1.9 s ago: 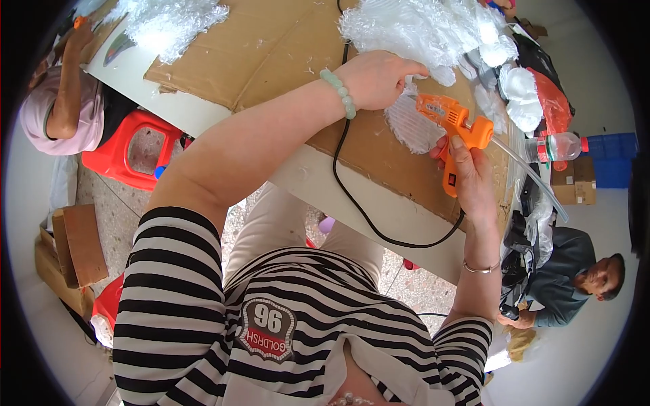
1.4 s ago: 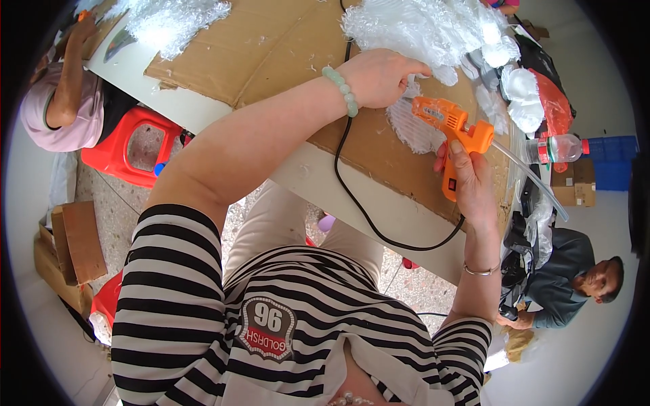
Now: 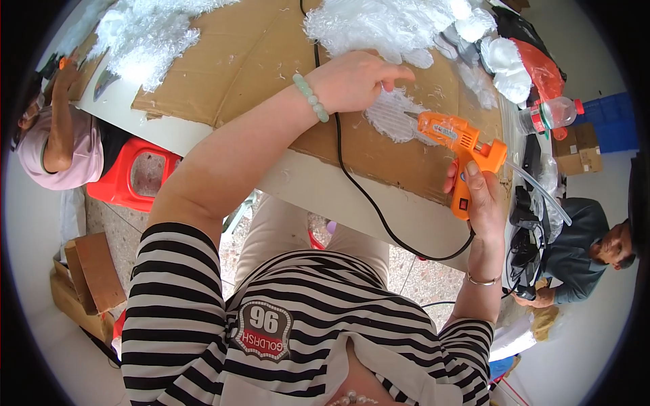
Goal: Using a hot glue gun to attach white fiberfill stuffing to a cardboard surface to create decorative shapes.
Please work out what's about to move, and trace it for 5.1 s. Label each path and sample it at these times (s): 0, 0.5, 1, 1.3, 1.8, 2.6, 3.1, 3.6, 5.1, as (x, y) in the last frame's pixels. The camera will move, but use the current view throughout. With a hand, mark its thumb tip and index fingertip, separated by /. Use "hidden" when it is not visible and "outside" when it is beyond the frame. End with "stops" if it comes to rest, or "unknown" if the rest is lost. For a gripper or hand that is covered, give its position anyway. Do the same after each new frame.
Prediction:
orange hot glue gun: (465, 142) (440, 124) (432, 117) (432, 123) (433, 116) (437, 135) (458, 131) (469, 131) (475, 134)
left hand: (375, 73)/(413, 70) (359, 81)/(393, 66) (362, 81)/(397, 65) (361, 82)/(396, 68) (364, 78)/(396, 66) (364, 78)/(390, 69) (360, 82)/(359, 80) (376, 88)/(373, 85) (377, 59)/(375, 55)
right hand: (475, 163)/(452, 160) (446, 140)/(427, 144) (432, 131)/(419, 144) (432, 138)/(423, 152) (430, 133)/(421, 143) (438, 151)/(426, 156) (474, 146)/(444, 150) (482, 148)/(453, 152) (483, 147)/(456, 147)

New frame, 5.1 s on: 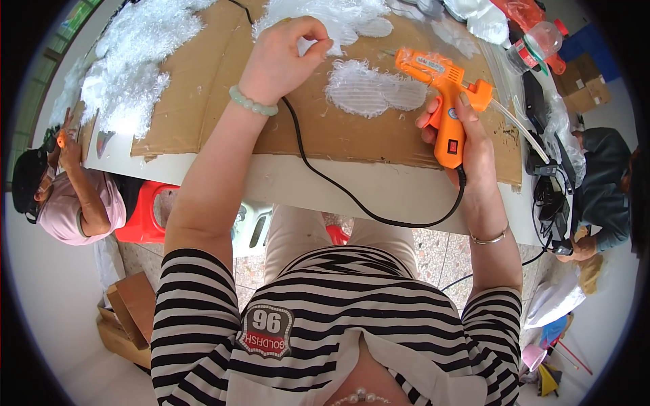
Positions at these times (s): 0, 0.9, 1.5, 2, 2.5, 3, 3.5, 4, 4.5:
orange hot glue gun: (449, 84) (405, 95) (410, 101) (423, 111) (437, 112) (429, 112) (424, 114) (451, 119) (456, 120)
left hand: (325, 44)/(322, 40) (329, 81)/(326, 77) (332, 79)/(328, 76) (331, 84)/(328, 79) (344, 76)/(333, 76) (347, 106)/(348, 90) (349, 105)/(346, 95) (352, 99)/(344, 96) (362, 120)/(359, 102)
right hand: (462, 95)/(434, 104) (404, 114)/(402, 128) (415, 120)/(409, 128) (429, 126)/(420, 134) (447, 128)/(430, 136) (436, 128)/(420, 135) (426, 133)/(421, 139) (456, 141)/(443, 137) (458, 141)/(446, 129)

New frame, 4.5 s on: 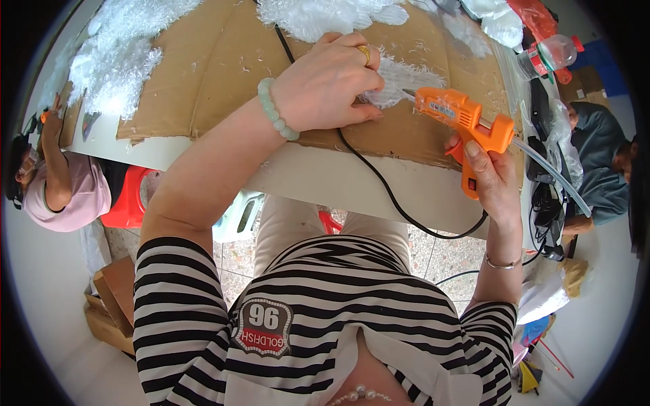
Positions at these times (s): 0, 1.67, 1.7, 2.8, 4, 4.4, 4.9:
orange hot glue gun: (469, 120) (454, 113) (460, 113) (471, 66) (465, 65) stops
white fuzzy wing-shaped fabric piece: (398, 80) (398, 80) (398, 80) (399, 78) (401, 79) (385, 76) (385, 76)
left hand: (371, 110)/(369, 91) (366, 100)/(371, 75) (365, 100)/(370, 74) (368, 86)/(361, 82) (365, 83)/(385, 86) (354, 51)/(365, 40) (344, 48)/(338, 37)
right hand: (471, 143)/(457, 127) (453, 139)/(444, 129) (461, 138)/(449, 128) (472, 69)/(452, 65) (460, 69)/(439, 62) stops

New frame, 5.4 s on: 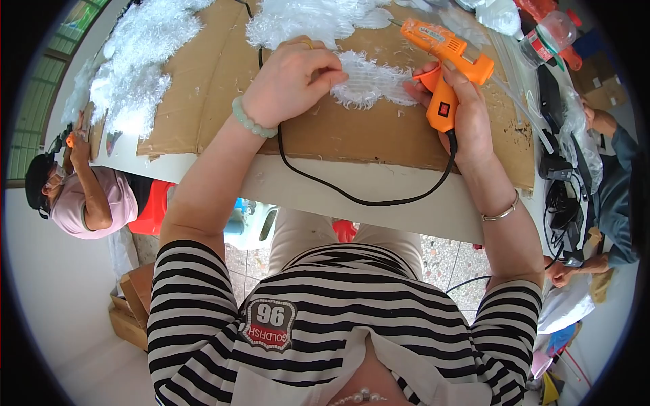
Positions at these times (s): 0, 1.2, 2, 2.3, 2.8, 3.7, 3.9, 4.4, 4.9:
orange hot glue gun: (453, 57) (489, 113) (481, 122) (474, 122) (456, 109) (484, 113) (480, 103) (524, 98) (497, 74)
white fuzzy wing-shaped fabric piece: (369, 81) (383, 84) (383, 83) (384, 82) (382, 80) (383, 82) (381, 82) (386, 81) (392, 80)
left hand: (341, 76)/(333, 70) (366, 98)/(354, 88) (366, 99)/(354, 89) (362, 99)/(356, 86) (365, 97)/(358, 86) (361, 97)/(355, 85) (365, 95)/(356, 86) (367, 98)/(361, 89) (381, 101)/(380, 88)
right hand: (449, 64)/(429, 63) (482, 131)/(476, 119) (474, 140)/(473, 137) (467, 143)/(467, 141) (452, 127)/(453, 133) (476, 131)/(480, 131) (474, 120)/(478, 125) (529, 117)/(505, 115) (503, 78)/(482, 85)

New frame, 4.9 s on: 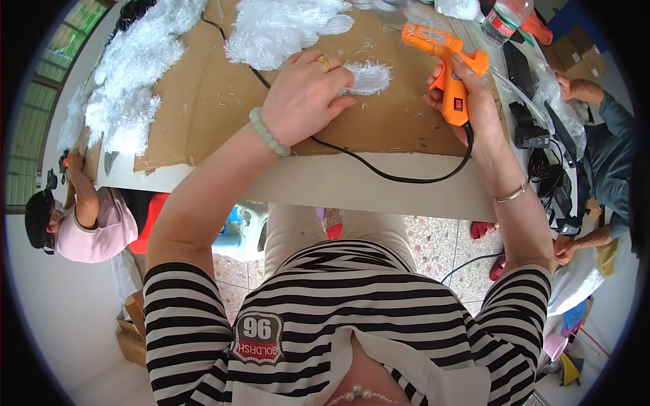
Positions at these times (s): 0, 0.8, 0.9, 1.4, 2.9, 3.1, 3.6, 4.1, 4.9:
white fuzzy wing-shaped fabric piece: (355, 78) (352, 75) (356, 76) (351, 74) (359, 73) (359, 74) (360, 75) (333, 81) (333, 81)
left hand: (347, 98)/(343, 86) (338, 75)/(338, 65) (342, 77)/(341, 67) (350, 81)/(349, 71) (352, 78)/(357, 77) (350, 80)/(353, 79) (349, 75)/(353, 75) (339, 54)/(352, 42) (323, 47)/(350, 28)

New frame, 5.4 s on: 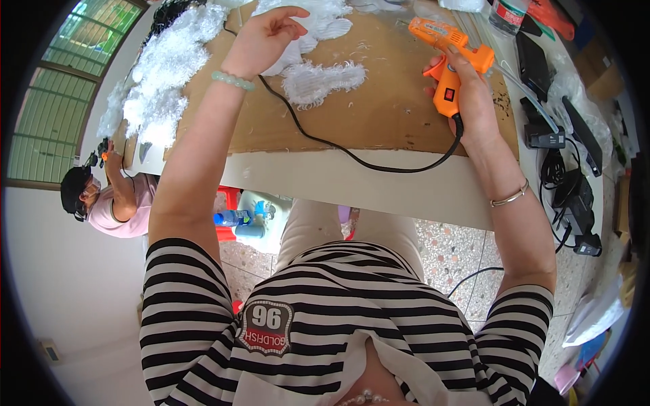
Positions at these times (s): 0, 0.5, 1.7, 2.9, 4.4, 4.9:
white fuzzy wing-shaped fabric piece: (320, 82) (323, 82) (320, 85) (169, 113) hidden hidden
left hand: (295, 35)/(311, 20) (307, 84)/(312, 62) (304, 72)/(314, 61) (176, 123)/(169, 116) (266, 57)/(272, 53) (322, 52)/(329, 46)
right hand: (452, 49)/(438, 49) (454, 48)/(440, 49) (455, 50)/(438, 50) (469, 55)/(456, 58) (457, 50)/(443, 49) (448, 53)/(434, 55)

